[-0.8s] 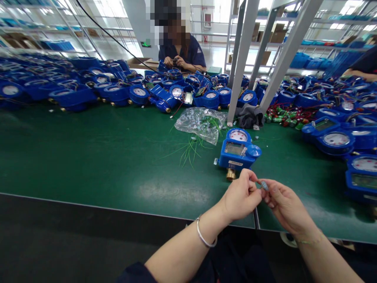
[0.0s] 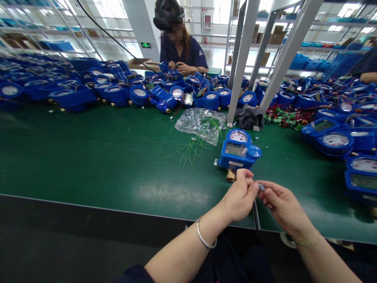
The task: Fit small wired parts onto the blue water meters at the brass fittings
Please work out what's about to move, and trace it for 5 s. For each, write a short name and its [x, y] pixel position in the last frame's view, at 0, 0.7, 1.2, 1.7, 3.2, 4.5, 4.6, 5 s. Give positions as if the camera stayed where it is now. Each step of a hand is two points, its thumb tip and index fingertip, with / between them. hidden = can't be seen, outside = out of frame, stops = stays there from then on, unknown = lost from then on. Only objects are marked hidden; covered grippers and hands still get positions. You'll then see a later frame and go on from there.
small clear seal with green wire: [261, 187] [259, 185] [259, 185] [257, 187] [257, 189] [253, 183] stops
left hand: [259, 186]/[255, 181] [259, 184]/[258, 185] [257, 183]/[259, 184] [254, 183]/[255, 184] [254, 181]/[252, 197] [250, 176]/[250, 187] [249, 174]/[250, 187] [247, 173]/[249, 183]
right hand: [263, 191]/[257, 184] [259, 194]/[256, 188] [260, 189]/[257, 197] [256, 192]/[253, 192] [259, 192]/[260, 200] [254, 183]/[252, 189] [253, 186]/[252, 189] [253, 183]/[251, 185]

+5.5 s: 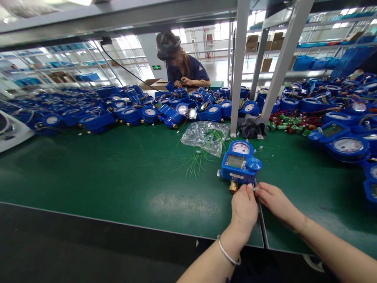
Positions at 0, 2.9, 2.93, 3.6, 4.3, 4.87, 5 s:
blue water meter: [372, 184] outside [375, 197] [236, 173] [234, 177] [224, 209] [227, 199]
small clear seal with green wire: hidden hidden hidden hidden hidden [199, 187] [177, 187]
right hand: [255, 190]/[259, 199] outside outside [264, 168]/[260, 164] [258, 172]/[260, 164] [264, 196]/[262, 189] [263, 189]/[261, 182]

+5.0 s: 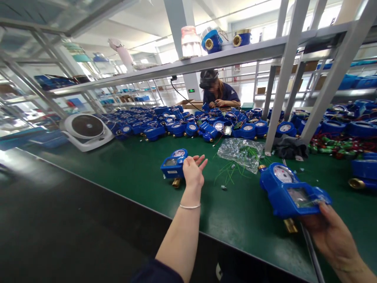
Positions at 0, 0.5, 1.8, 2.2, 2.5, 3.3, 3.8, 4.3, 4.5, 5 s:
blue water meter: [292, 193] [277, 191] [257, 182] [255, 183] [255, 183] [253, 181] [278, 182] [282, 181] [286, 177] [286, 177]
small clear seal with green wire: [224, 187] [294, 235] hidden hidden hidden hidden hidden hidden hidden [314, 200]
left hand: [192, 157]/[196, 158] [231, 171]/[237, 176] [261, 203]/[270, 203] [260, 204]/[269, 203] [260, 204]/[270, 203] [258, 204]/[265, 206] [247, 218]/[255, 222] [275, 216]/[273, 225] [278, 200]/[280, 202] [298, 203]/[297, 205]

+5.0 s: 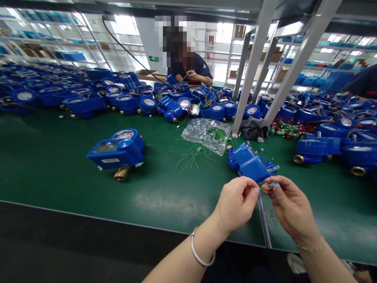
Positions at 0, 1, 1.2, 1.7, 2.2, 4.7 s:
right hand: [275, 188]/[273, 180] [271, 192]/[270, 183] [271, 191]/[271, 183] [270, 192]/[271, 183] [271, 193]/[271, 184] outside

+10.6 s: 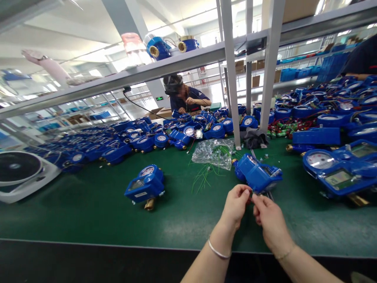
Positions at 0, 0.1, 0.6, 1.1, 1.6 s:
left hand: [252, 192]/[251, 191] [250, 189]/[250, 190] [255, 190]/[250, 187] [250, 191]/[252, 189] [252, 182]/[249, 194]
right hand: [253, 196]/[255, 205] [252, 198]/[254, 207] [252, 199]/[250, 199] [252, 199]/[252, 194] [257, 197]/[253, 189]

